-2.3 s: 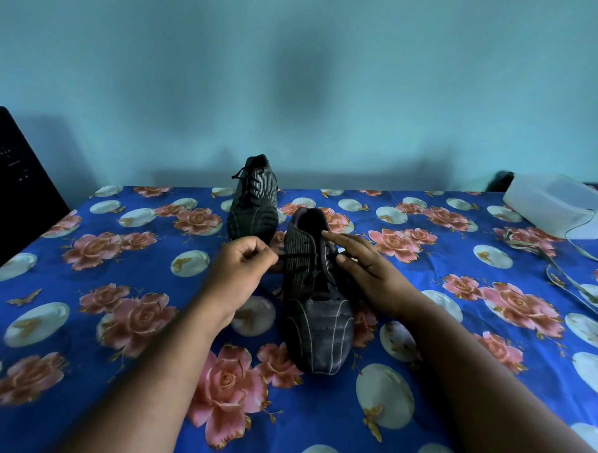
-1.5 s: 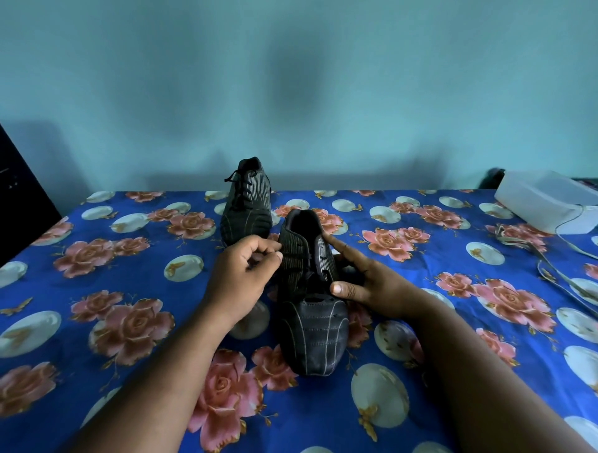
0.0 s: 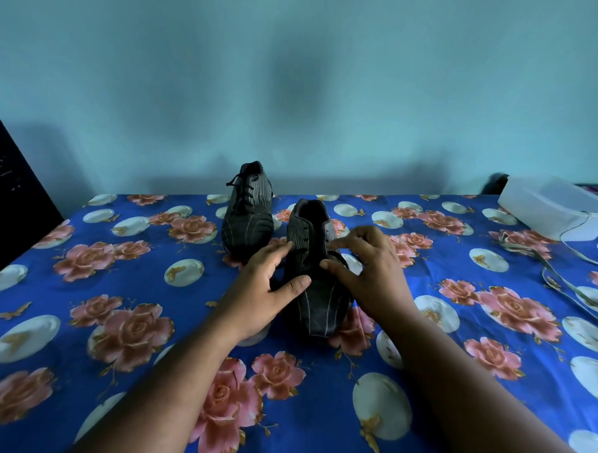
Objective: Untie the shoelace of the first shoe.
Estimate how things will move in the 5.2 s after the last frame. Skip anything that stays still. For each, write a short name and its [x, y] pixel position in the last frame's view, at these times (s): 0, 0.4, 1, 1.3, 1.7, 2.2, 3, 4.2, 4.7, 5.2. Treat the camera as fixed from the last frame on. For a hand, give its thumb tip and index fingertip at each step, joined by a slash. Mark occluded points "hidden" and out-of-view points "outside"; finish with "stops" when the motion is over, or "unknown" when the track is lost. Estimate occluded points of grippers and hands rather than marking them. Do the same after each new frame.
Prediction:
black shoelace: [320, 256] [320, 257] [324, 257] [322, 258] [328, 257] [341, 254] [326, 257] [361, 275] [363, 277] [322, 263]
left hand: [311, 273]/[293, 241] [309, 280]/[294, 245] [307, 282]/[294, 244] [308, 283]/[296, 244] [310, 280]/[294, 244] [309, 280]/[296, 243] [309, 280]/[294, 243] [310, 281]/[294, 245] [306, 258]/[305, 254] [306, 258]/[306, 261]
right hand: [324, 260]/[330, 244] [326, 259]/[325, 263] [330, 261]/[331, 267] [330, 258]/[331, 260] [338, 253]/[348, 271] [357, 246]/[358, 261] [334, 256]/[335, 250] [371, 256]/[376, 271] [381, 253]/[377, 239] [340, 270]/[335, 247]

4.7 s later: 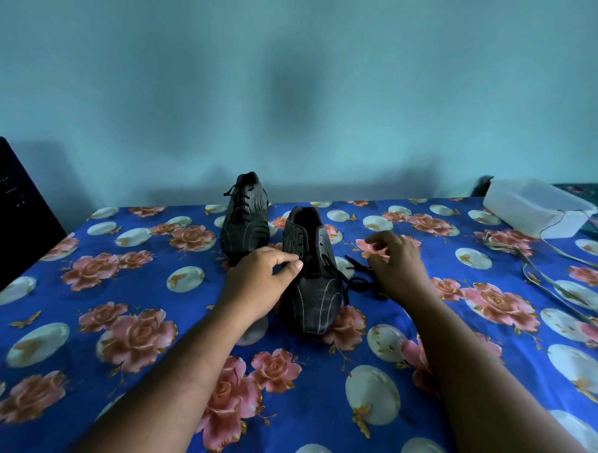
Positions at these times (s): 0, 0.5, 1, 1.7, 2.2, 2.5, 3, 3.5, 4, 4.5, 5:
black shoelace: [355, 277] [316, 266] [315, 264] [305, 258] [301, 256] [310, 265] [300, 260] [306, 264] [308, 264] [286, 253] [308, 265]
left hand: [300, 261]/[299, 257] [300, 261]/[301, 264] [306, 259]/[299, 261] [285, 245]/[293, 255] [276, 248]/[284, 256] [300, 254]/[290, 276] [276, 249]/[274, 252] [285, 255]/[283, 259] [297, 258]/[294, 256] [260, 244]/[259, 245] [297, 259]/[295, 255]
right hand: [371, 255]/[366, 241] [332, 271]/[327, 250] [332, 272]/[327, 249] stops

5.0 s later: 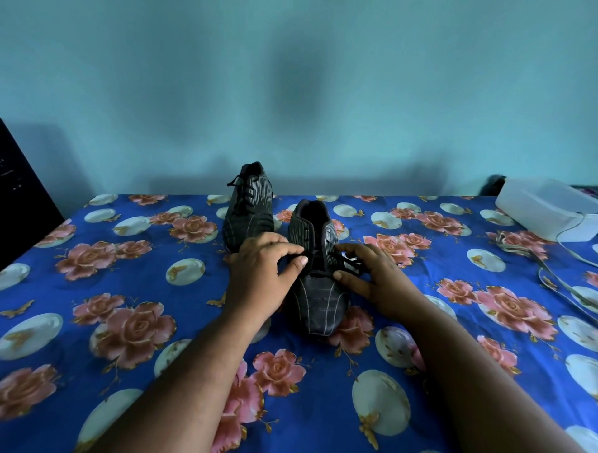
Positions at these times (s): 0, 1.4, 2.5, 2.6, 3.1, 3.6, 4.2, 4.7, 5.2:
black shoelace: [314, 262] [312, 264] [297, 268] [320, 268] [322, 268] [341, 263] [327, 269] [361, 262] [351, 268]
left hand: [304, 255]/[301, 251] [285, 237]/[278, 220] [278, 255]/[274, 238] [296, 263]/[295, 245] [314, 287]/[299, 239] [316, 288]/[300, 241] [320, 282]/[300, 238] [324, 284]/[301, 240] [320, 302]/[300, 237]
right hand: [339, 274]/[337, 246] [337, 274]/[336, 247] [335, 270]/[331, 262] [332, 271]/[326, 264] [326, 272]/[324, 276] [352, 250]/[342, 262] [325, 269]/[323, 262] [387, 230]/[382, 240] [354, 255]/[355, 255]

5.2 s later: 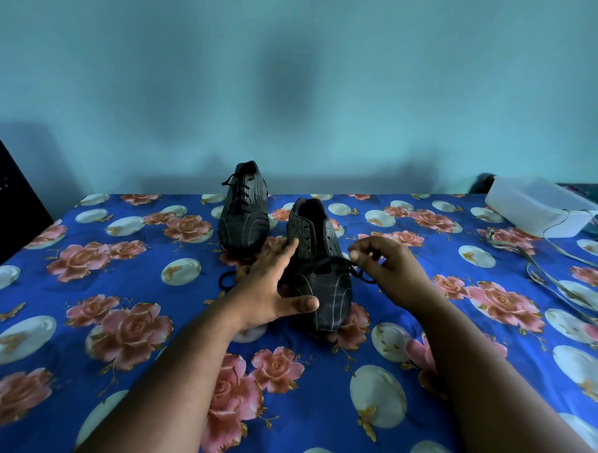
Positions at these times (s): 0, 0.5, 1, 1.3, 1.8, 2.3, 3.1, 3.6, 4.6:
black shoelace: [348, 266] [339, 269] [361, 266] [340, 268] [361, 268] [361, 266] [340, 269] [357, 262] [365, 262]
left hand: [319, 300]/[297, 236] [322, 302]/[298, 238] [323, 305]/[299, 239] [322, 303]/[298, 238] [321, 302]/[297, 236] [321, 302]/[298, 237] [321, 303]/[298, 237] [321, 281]/[297, 236] [324, 284]/[298, 238]
right hand: [350, 253]/[351, 253] [345, 274]/[347, 270] [383, 245]/[385, 248] [346, 273]/[347, 265] [367, 248]/[371, 248] [378, 240]/[381, 246] [344, 276]/[347, 269] [369, 250]/[372, 254] [379, 234]/[376, 245]

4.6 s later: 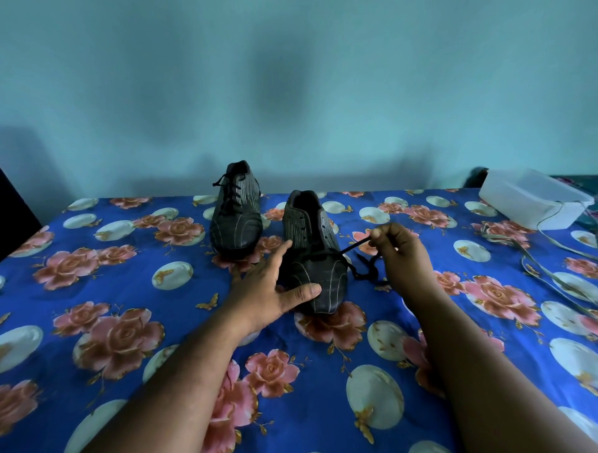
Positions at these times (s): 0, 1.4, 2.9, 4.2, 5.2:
black shoelace: [359, 260] [416, 273] [415, 273] [362, 265] [408, 266]
left hand: [317, 284]/[291, 238] [317, 282]/[291, 236] [315, 273]/[301, 243] [317, 281]/[294, 239] [329, 310]/[294, 241]
right hand: [373, 231]/[370, 242] [323, 256]/[322, 246] [323, 252]/[322, 251] [377, 225]/[375, 228] [407, 261]/[406, 244]

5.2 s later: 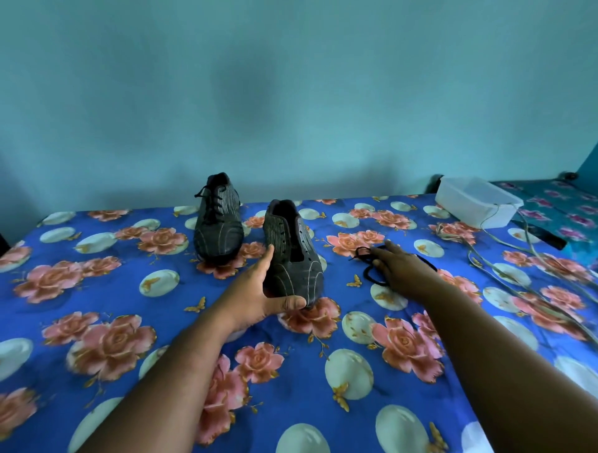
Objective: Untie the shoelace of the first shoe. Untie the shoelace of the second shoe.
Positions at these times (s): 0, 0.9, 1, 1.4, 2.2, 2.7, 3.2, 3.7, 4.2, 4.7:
black shoe with white stitching: [292, 254] [292, 255] [292, 254] [290, 253] [309, 220] [304, 214] [307, 225] stops
black shoe with white stitching: [219, 219] [219, 219] [219, 219] [219, 219] [219, 219] [219, 219] [214, 216] [215, 221] [245, 285] [248, 308]
black shoelace: [376, 264] [355, 232] [388, 233] [369, 234] stops
left hand: [307, 303]/[274, 245] [307, 300]/[275, 241] [306, 301]/[275, 242] [299, 304]/[279, 246] [316, 260]/[297, 224] [278, 240]/[268, 215] [205, 237]/[194, 227] [213, 251]/[196, 230] [247, 339]/[221, 297] [225, 324]/[211, 304]
right hand: [374, 260]/[372, 245] [347, 247]/[349, 233] [339, 235]/[346, 231] [305, 259]/[306, 252] [324, 225]/[322, 222] [287, 219]/[293, 205] [221, 228]/[228, 225] [224, 239]/[226, 227] [261, 320]/[266, 284] [260, 303]/[270, 289]

